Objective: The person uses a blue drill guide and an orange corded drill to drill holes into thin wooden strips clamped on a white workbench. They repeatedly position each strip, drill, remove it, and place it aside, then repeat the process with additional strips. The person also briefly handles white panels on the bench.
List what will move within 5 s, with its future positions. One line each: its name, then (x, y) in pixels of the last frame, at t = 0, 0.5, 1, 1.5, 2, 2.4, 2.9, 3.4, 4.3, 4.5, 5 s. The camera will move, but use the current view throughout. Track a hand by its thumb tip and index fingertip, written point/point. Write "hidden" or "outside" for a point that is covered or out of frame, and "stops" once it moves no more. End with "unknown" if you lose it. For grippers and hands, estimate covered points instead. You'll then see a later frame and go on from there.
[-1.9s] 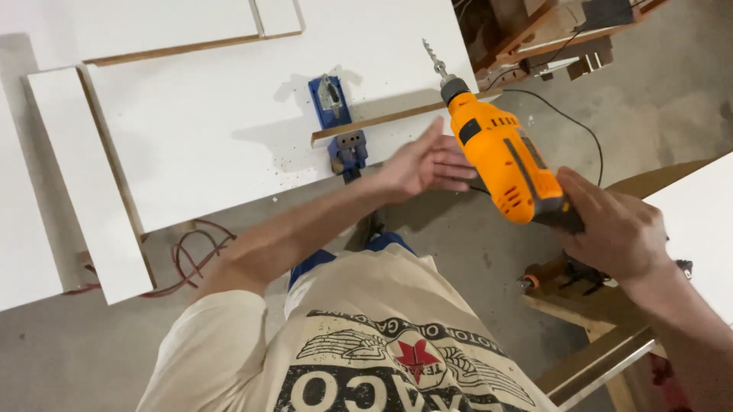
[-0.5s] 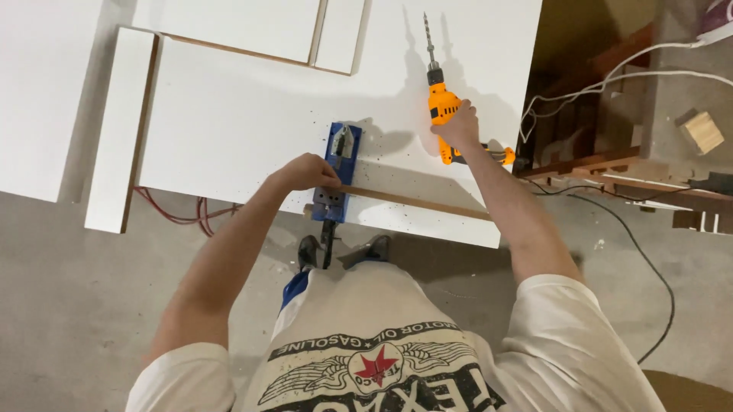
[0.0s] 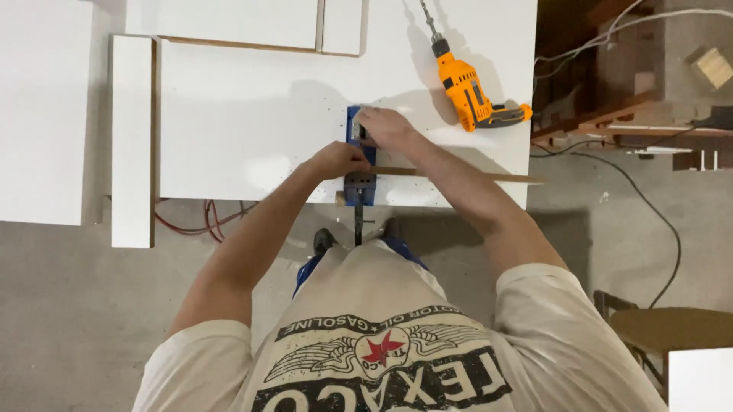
orange corded drill: (465, 92) (465, 92) (465, 92) (465, 92) (465, 92) (465, 92) (465, 92) (465, 92) (497, 110) (537, 188) (435, 335)
narrow white wooden strip: (441, 175) (441, 173) (434, 175) (383, 171) (375, 171) (359, 170) stops
left hand: (370, 169)/(367, 167) (368, 167)/(363, 168) (356, 169)/(351, 171) (308, 167)/(303, 171) (367, 170)/(356, 173) (352, 173)/(344, 173) (357, 174)/(355, 174) (361, 172)/(351, 172) (397, 244)/(397, 237) (452, 241)/(448, 226) (405, 308)/(435, 303)
right hand: (359, 133)/(357, 116) (381, 168)/(388, 136) (432, 180)/(426, 172) (384, 170)/(382, 168) (376, 169)/(376, 170) (359, 169)/(361, 166) (363, 179)/(364, 175) (356, 141)/(364, 148) (481, 127)/(506, 105) (509, 203)/(556, 189) outside/(458, 360)

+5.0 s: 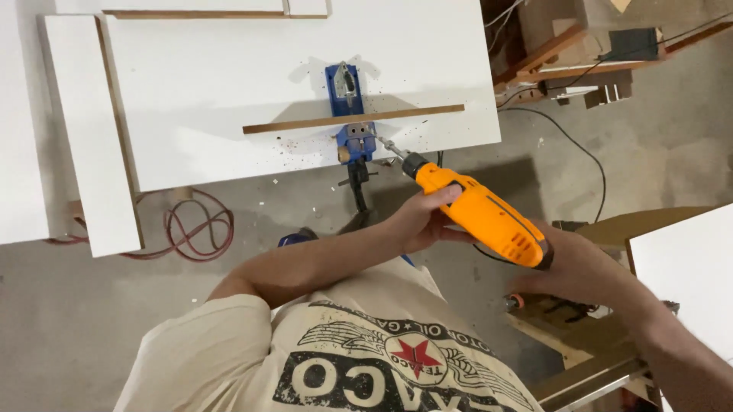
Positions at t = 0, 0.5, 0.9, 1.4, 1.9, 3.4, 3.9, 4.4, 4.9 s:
orange corded drill: (486, 215) (452, 188) (442, 179) (427, 150) (428, 137) (417, 153) (413, 148) (460, 154) (493, 189)
left hand: (461, 190)/(476, 191) (421, 160)/(444, 170) (403, 149)/(435, 165) (384, 123)/(423, 140) (347, 103)/(341, 120) (361, 122)/(353, 130) (361, 122)/(354, 129) (349, 120)/(340, 124) (497, 155)/(505, 160)
right hand: (509, 290)/(504, 241) (507, 232)/(500, 211) (483, 223)/(494, 196) (470, 189)/(480, 182) (463, 172)/(496, 176) (448, 192)/(464, 182) (446, 180)/(459, 179) (512, 193)/(523, 189) (500, 271)/(536, 196)

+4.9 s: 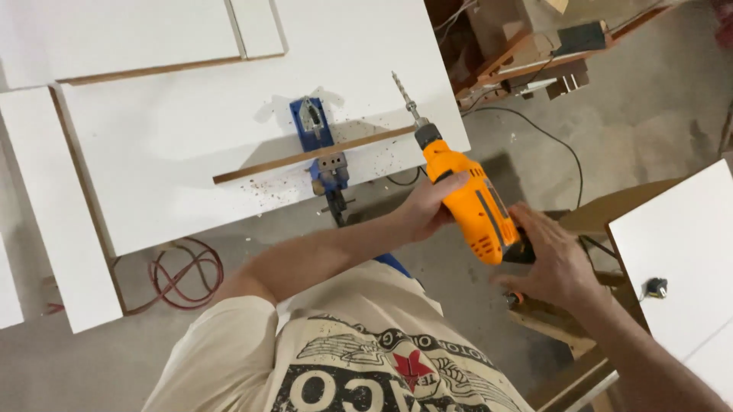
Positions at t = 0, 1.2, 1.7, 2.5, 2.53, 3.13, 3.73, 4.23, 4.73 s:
orange corded drill: (472, 204) (407, 63) (411, 69) stops
narrow white wooden strip: (323, 152) (323, 152) (326, 150) (318, 134) (316, 133) (252, 275) (291, 342) (282, 359) outside
black-tipped clamp lever of the blue drill guide: (313, 116) (313, 116) (315, 100) (315, 90) stops
left hand: (469, 175)/(478, 176) (305, 162)/(298, 145) (303, 163)/(301, 154) (276, 156)/(274, 143) (276, 162)/(270, 149) (298, 315)/(275, 318) (248, 356)/(208, 365) (294, 361)/(238, 361) (347, 406)/(267, 384)
right hand: (492, 283)/(514, 205) (409, 79)/(424, 53) (324, 118)/(317, 90) (377, 146)/(367, 155) (377, 159)/(368, 166) (325, 299)/(321, 270) (348, 337)/(341, 321) (352, 341)/(348, 327) outside

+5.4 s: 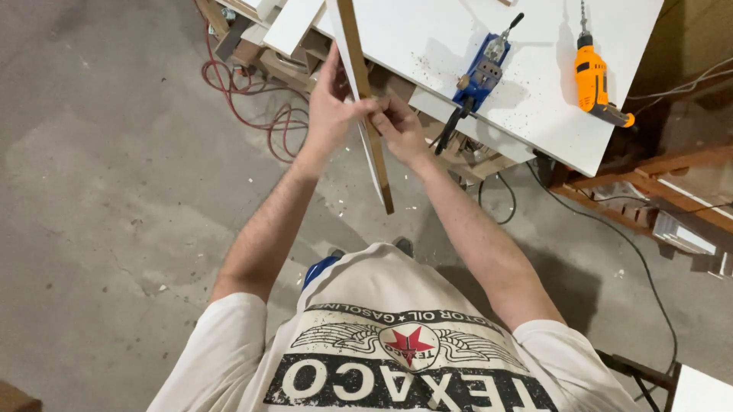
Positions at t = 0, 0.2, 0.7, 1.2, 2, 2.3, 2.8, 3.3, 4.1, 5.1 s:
narrow white wooden strip: (357, 92) (338, 79) (349, 78) (382, 60) outside outside outside outside outside outside
left hand: (377, 101)/(335, 42) (334, 44)/(301, 12) (319, 30)/(358, 1) (366, 67)/(368, 56) outside outside outside outside outside outside
right hand: (373, 118)/(377, 121) (376, 170)/(384, 155) (384, 129)/(382, 113) (370, 101)/(387, 101) outside outside outside outside outside outside

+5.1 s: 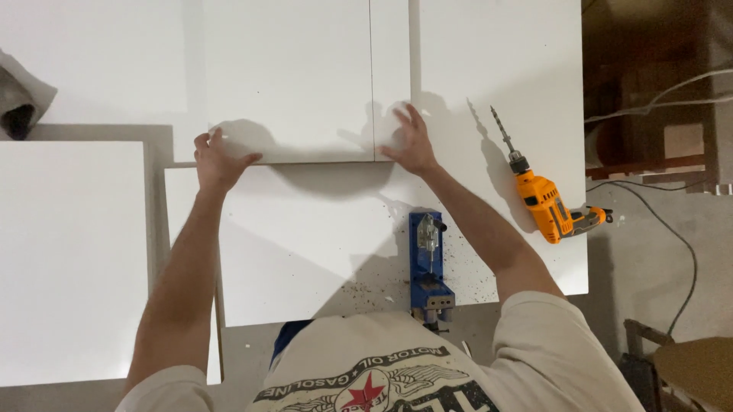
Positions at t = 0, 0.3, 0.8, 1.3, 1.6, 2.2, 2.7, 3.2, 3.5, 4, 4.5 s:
narrow white wooden strip: (392, 73) (391, 63) (379, 93) stops
narrow white wooden strip: (192, 272) (192, 272) (192, 272) (192, 272) (192, 272) (192, 272) (192, 272) (193, 267) (190, 276) (243, 295) (268, 301)
left hand: (260, 154)/(221, 131) (239, 123)/(208, 123) (320, 184)/(299, 155) (290, 333)/(334, 332) outside (386, 389)/(384, 384) (283, 353)/(266, 348) (225, 334)/(169, 327) (222, 340)/(174, 334) (271, 353)/(226, 348) (293, 354)/(250, 333)
right hand: (378, 150)/(394, 114) (398, 104)/(410, 95) (391, 146)/(382, 141) (288, 404)/(285, 373) (350, 369)/(352, 362) (434, 357)/(428, 360) (399, 353)/(398, 347) (341, 351)/(344, 355) (315, 359)/(322, 363) (267, 347)/(274, 338) (277, 342)/(293, 325)

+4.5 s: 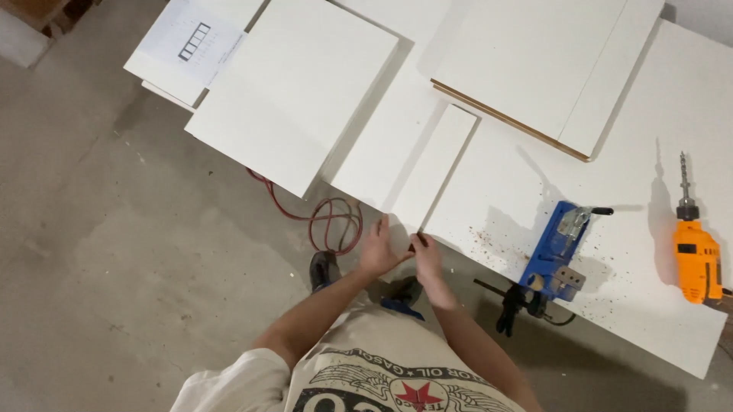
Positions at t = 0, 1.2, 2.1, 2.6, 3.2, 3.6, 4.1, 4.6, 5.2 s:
large white panel: (294, 89) (304, 108) (268, 4) outside (384, 84) (450, 101) (514, 26) (507, 31) (489, 83)
left hand: (408, 255)/(384, 217) (223, 170)/(218, 173) (41, 26)/(51, 26) unknown
right hand: (411, 230)/(419, 233) (330, 161)/(355, 184) (321, 115)/(346, 142) (428, 148)/(509, 159) (403, 221)/(401, 224) (486, 163)/(484, 181) (551, 75)/(550, 102) (556, 75)/(555, 106) (391, 248)/(399, 251)

